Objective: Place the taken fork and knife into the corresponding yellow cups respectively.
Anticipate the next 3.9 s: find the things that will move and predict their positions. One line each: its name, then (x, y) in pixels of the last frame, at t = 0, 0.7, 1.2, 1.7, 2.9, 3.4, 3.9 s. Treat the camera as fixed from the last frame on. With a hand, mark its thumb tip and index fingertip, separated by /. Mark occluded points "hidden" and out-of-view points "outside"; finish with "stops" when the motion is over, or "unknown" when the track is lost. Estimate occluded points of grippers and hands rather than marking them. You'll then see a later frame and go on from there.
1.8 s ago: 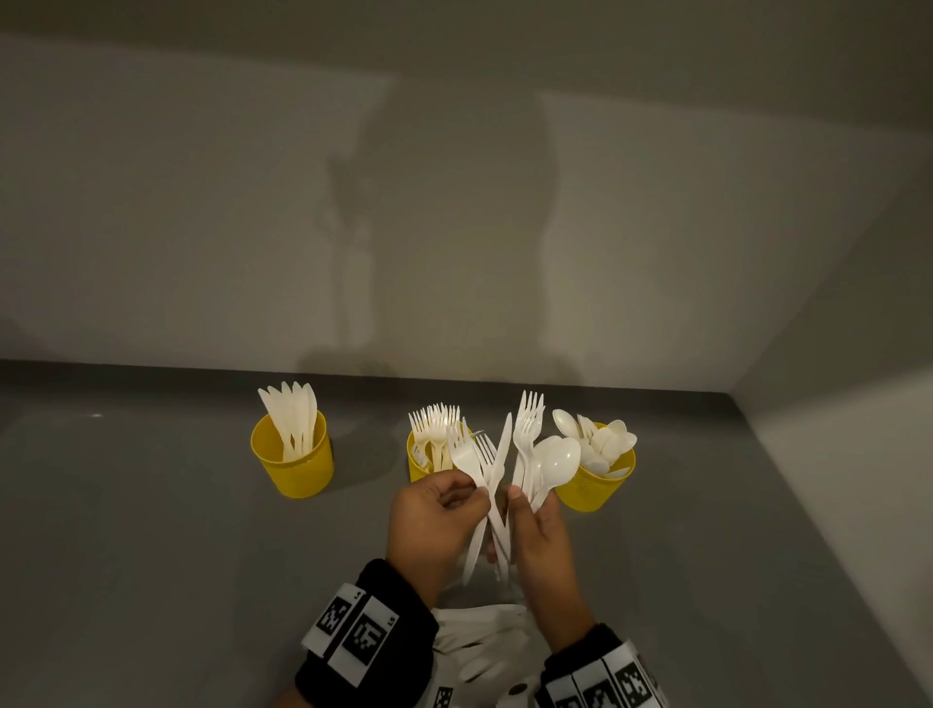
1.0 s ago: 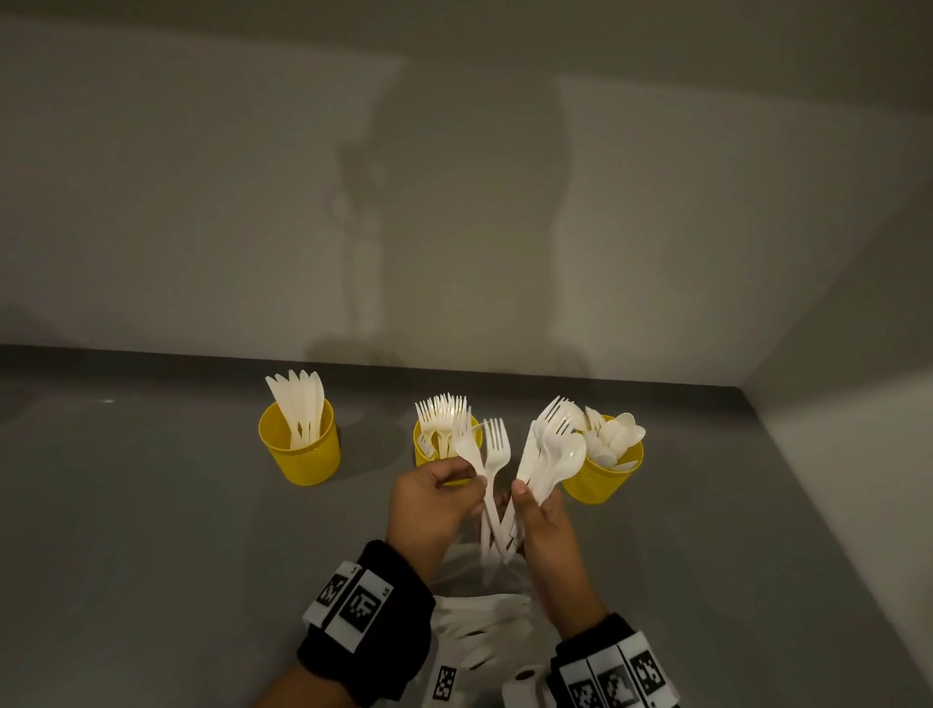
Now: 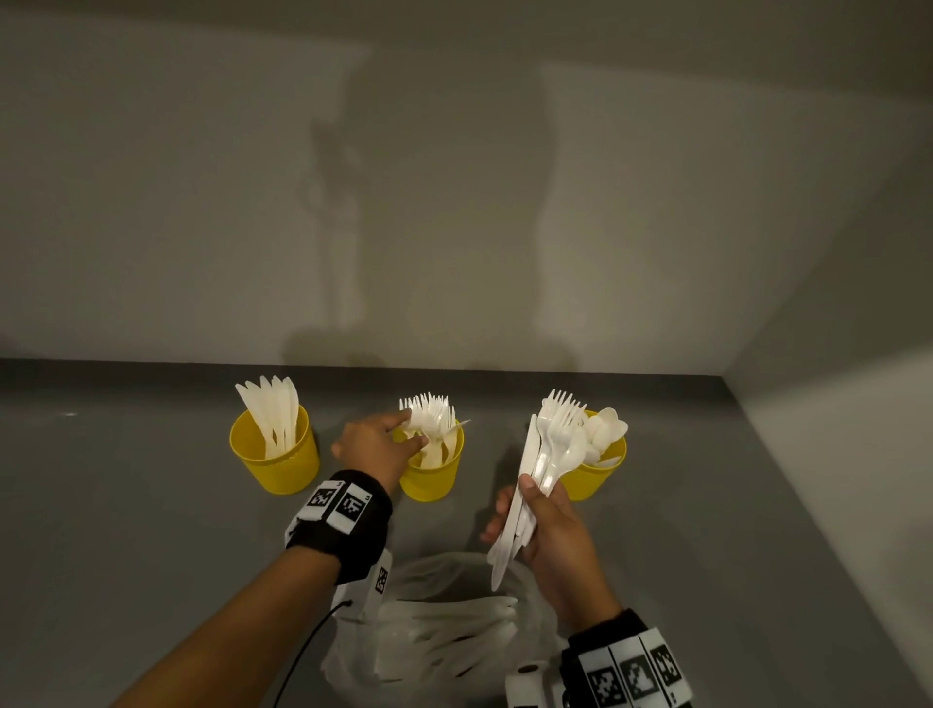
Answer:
bunch of white plastic cutlery: (545, 470) (461, 473) (427, 473) (453, 467) (516, 478) (523, 462) hidden
white plastic knife: (518, 496) (378, 472) (269, 415) (283, 426) hidden hidden hidden
few white plastic forks: hidden hidden hidden hidden (397, 397) (442, 429) hidden
left hand: (430, 435)/(412, 414) (388, 489)/(380, 479) (256, 410)/(245, 400) (311, 474)/(298, 458) (410, 404)/(412, 412) (421, 450)/(404, 424) unknown
right hand: (524, 475)/(514, 467) (448, 483)/(438, 487) (451, 509)/(438, 492) (446, 498)/(442, 477) (524, 510)/(517, 472) (538, 495)/(526, 465) unknown

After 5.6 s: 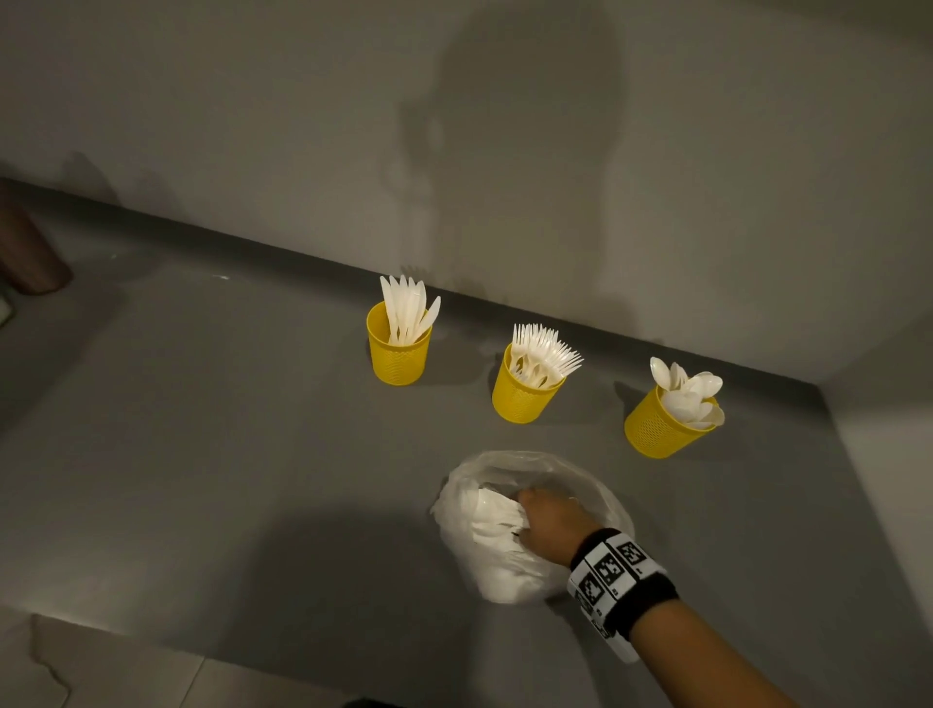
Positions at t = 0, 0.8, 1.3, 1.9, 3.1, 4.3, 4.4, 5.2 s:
clear plastic bag: (518, 523) (523, 501) (526, 486) stops
bunch of white plastic cutlery: hidden hidden hidden (603, 416) (574, 377) (604, 375) (604, 376) (609, 391)
white plastic knives: hidden hidden hidden (574, 391) (409, 309) hidden hidden hidden
few white plastic spoons: hidden hidden hidden hidden hidden (552, 363) (553, 364) (575, 374)

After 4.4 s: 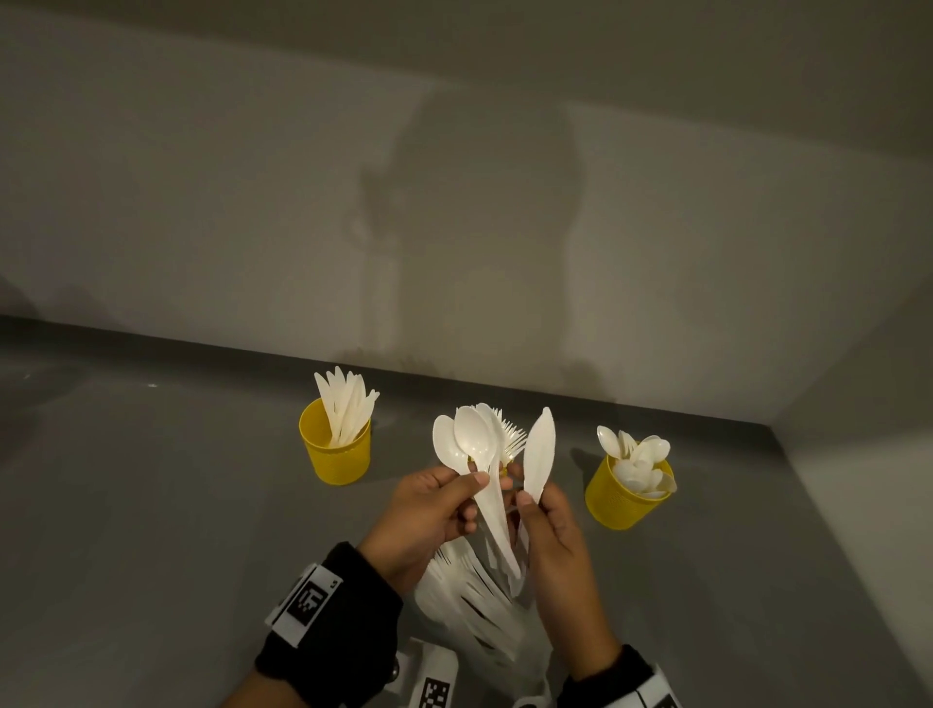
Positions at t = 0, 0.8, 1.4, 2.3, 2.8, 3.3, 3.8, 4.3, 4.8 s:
bunch of white plastic cutlery: (535, 474) (543, 488) (716, 527) (724, 519) (669, 506) (723, 513) (715, 448) hidden hidden
few white plastic spoons: (478, 470) (504, 477) (600, 419) (672, 448) hidden hidden hidden hidden hidden
white plastic fork: hidden hidden (697, 524) (692, 510) (595, 483) (488, 432) hidden hidden hidden
white plastic spoon: hidden hidden hidden (686, 506) (636, 523) (678, 498) (688, 449) (633, 468) hidden
left hand: (487, 473)/(498, 486) (508, 481)/(507, 504) (601, 422)/(601, 417) (676, 492)/(681, 485) (590, 473)/(595, 491) (483, 429)/(470, 421) (436, 500)/(446, 484) unknown
right hand: (517, 492)/(502, 473) (515, 505)/(508, 495) (691, 527)/(686, 530) (710, 517)/(683, 516) (642, 516)/(629, 509) (675, 500)/(671, 485) (677, 464)/(689, 472) unknown

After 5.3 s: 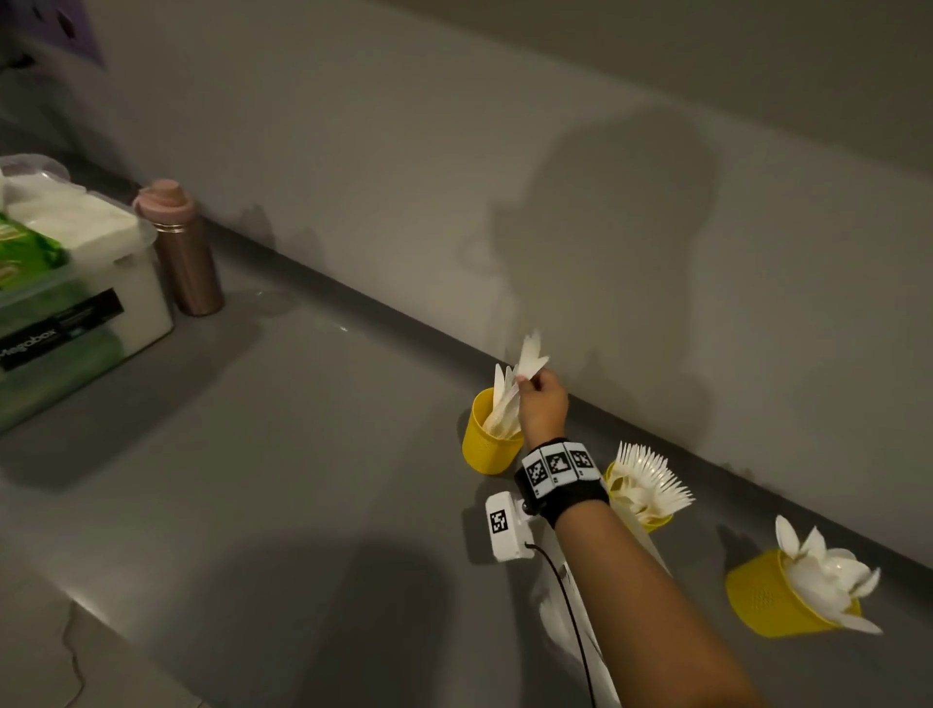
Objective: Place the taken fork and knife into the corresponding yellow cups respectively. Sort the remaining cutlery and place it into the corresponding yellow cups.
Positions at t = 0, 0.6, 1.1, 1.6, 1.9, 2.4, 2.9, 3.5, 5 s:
clear plastic bag: (571, 613) hidden hidden hidden (585, 665) (557, 647) (547, 699) stops
bunch of white plastic cutlery: (590, 630) (590, 630) (590, 630) (579, 666) (573, 689) (737, 658) (774, 696) (760, 646) outside
white plastic spoons: hidden hidden hidden hidden hidden hidden (741, 664) (699, 596) outside

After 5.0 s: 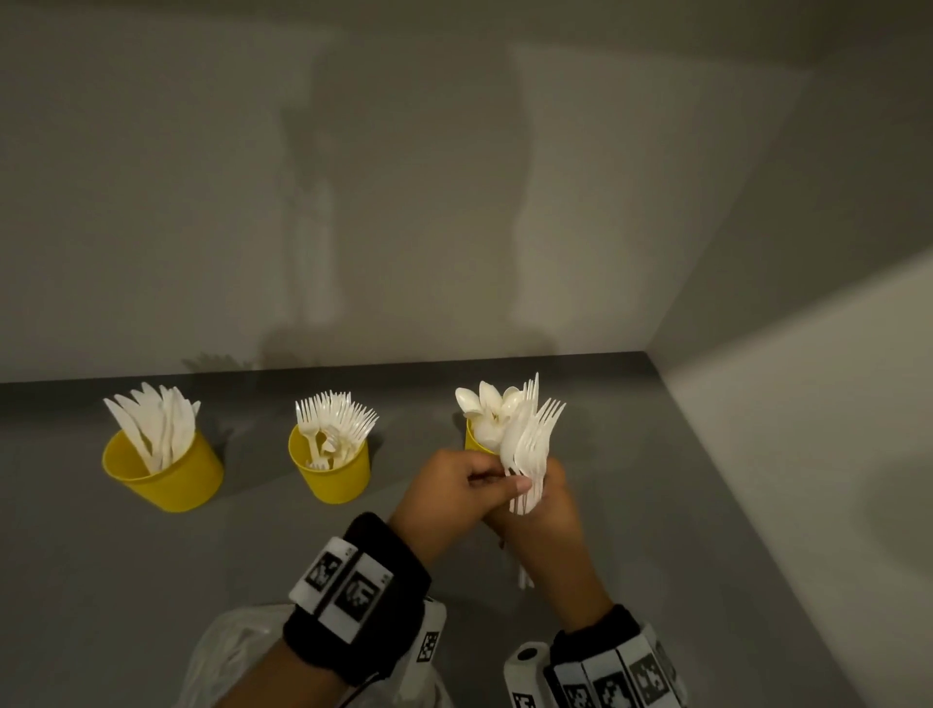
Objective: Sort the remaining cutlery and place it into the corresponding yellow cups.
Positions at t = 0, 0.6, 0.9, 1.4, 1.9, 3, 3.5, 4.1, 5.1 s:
bunch of white plastic cutlery: (528, 460) (597, 482) (615, 479) (602, 457) (602, 470) (276, 511) (231, 515) (255, 534) (272, 508)
white plastic spoons: (516, 460) (485, 418) (492, 398) (500, 399) (492, 403) hidden hidden hidden hidden
left hand: (528, 479)/(523, 490) (487, 408)/(500, 407) (498, 389)/(503, 389) (511, 399)/(515, 396) (504, 407)/(491, 386) (239, 534)/(240, 531) (212, 539)/(219, 510) (235, 554)/(243, 514) (228, 517)/(233, 527)
right hand: (470, 491)/(492, 446) (562, 478)/(554, 464) (578, 473)/(579, 457) (570, 453)/(566, 464) (567, 465)/(570, 452) (232, 547)/(238, 525) (200, 546)/(182, 513) (206, 576)/(224, 501) (242, 526)/(214, 510)

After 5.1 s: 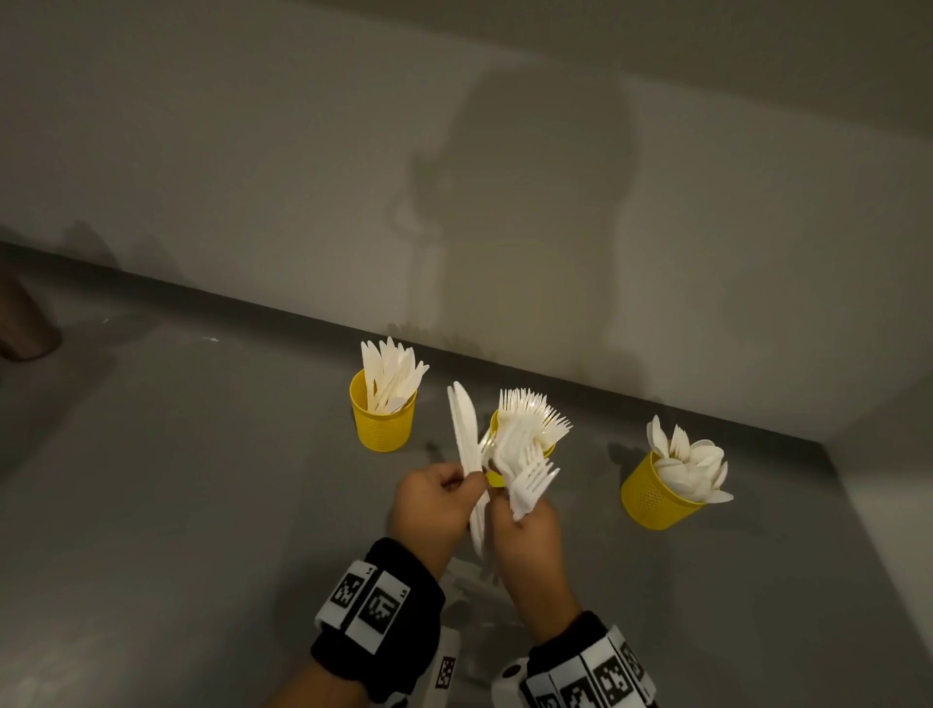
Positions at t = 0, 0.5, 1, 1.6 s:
bunch of white plastic cutlery: (522, 479) (515, 474) (520, 460) (580, 450)
white plastic knives: (471, 460) (459, 450) (387, 358) (394, 377)
left hand: (481, 474)/(494, 484) (463, 457)/(490, 459) (396, 360)/(410, 350) (369, 390)/(360, 376)
right hand: (491, 485)/(478, 464) (483, 469)/(470, 465) (496, 445)/(487, 459) (552, 419)/(535, 431)

